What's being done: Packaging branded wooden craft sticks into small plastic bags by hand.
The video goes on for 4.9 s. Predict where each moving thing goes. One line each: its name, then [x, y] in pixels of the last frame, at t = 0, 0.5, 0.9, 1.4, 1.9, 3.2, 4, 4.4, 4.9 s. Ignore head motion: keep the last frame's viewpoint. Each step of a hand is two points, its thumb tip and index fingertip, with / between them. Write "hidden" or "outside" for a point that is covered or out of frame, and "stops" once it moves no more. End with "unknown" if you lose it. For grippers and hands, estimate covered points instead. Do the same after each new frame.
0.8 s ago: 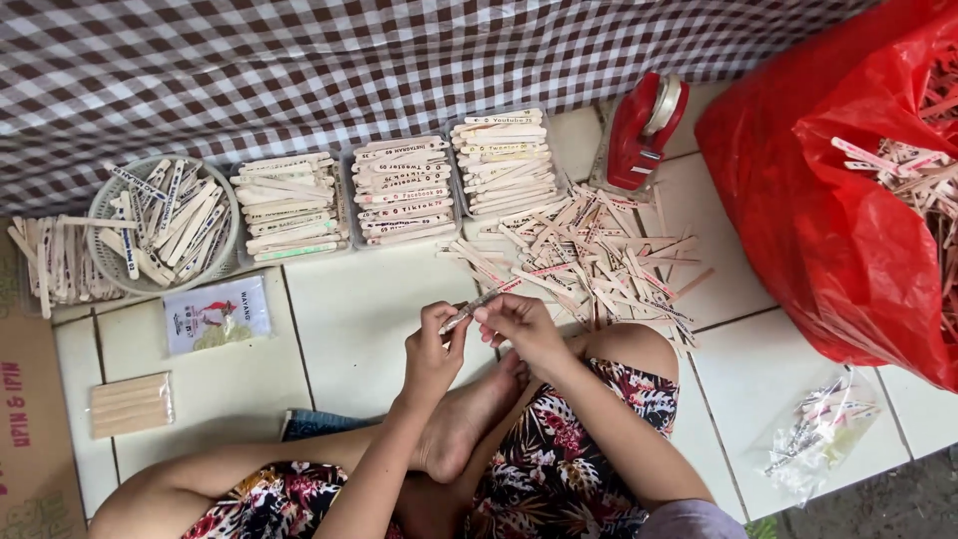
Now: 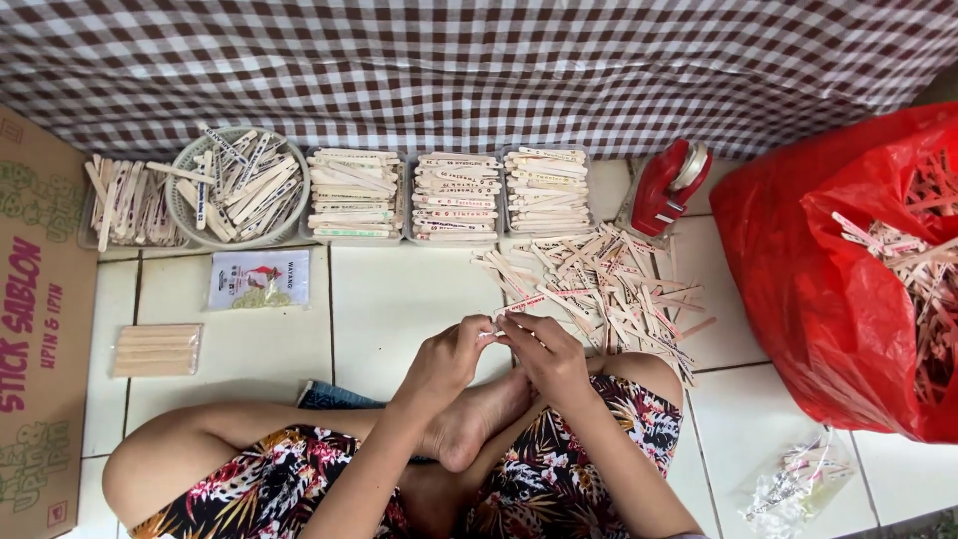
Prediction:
clear plastic pack of wooden sticks: [503, 319] [400, 331] [342, 351] [161, 359] [161, 402] [169, 382] stops
bunch of printed wooden sticks: [587, 284] [587, 284] [587, 284] [587, 284] [587, 284] [587, 271] [585, 276] [641, 271] [622, 279]
left hand: [492, 340]/[484, 333] [361, 332]/[363, 320] [289, 341]/[292, 362] [93, 356]/[100, 345] [198, 374]/[181, 343] [496, 319]/[509, 250] [532, 320]/[516, 291] [618, 322]/[612, 232] [609, 299]/[612, 275]
right hand: [504, 334]/[502, 323] [444, 341]/[455, 338] [380, 355]/[394, 347] [368, 360]/[370, 349] [482, 364]/[485, 356] [599, 312]/[583, 226] [596, 291]/[605, 261] [624, 274]/[645, 255] [709, 256]/[670, 258]

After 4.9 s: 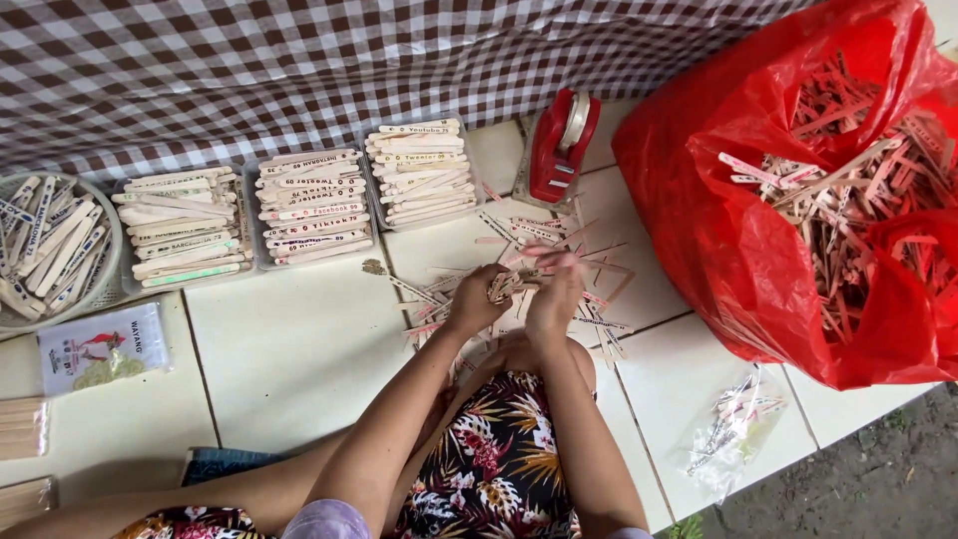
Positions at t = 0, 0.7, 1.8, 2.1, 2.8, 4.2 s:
bunch of printed wooden sticks: [510, 283] [456, 246] [443, 270] [428, 272] [420, 296] [274, 446]
left hand: [510, 299]/[509, 271] [481, 241]/[463, 232] [467, 270]/[455, 258] [448, 257]/[438, 248] [433, 309]/[422, 291] [318, 420]/[304, 401]
right hand: [582, 255]/[544, 261] [482, 311]/[487, 261] [452, 285]/[472, 234] [450, 302]/[452, 261] [401, 338]/[390, 293] [312, 426]/[314, 410]

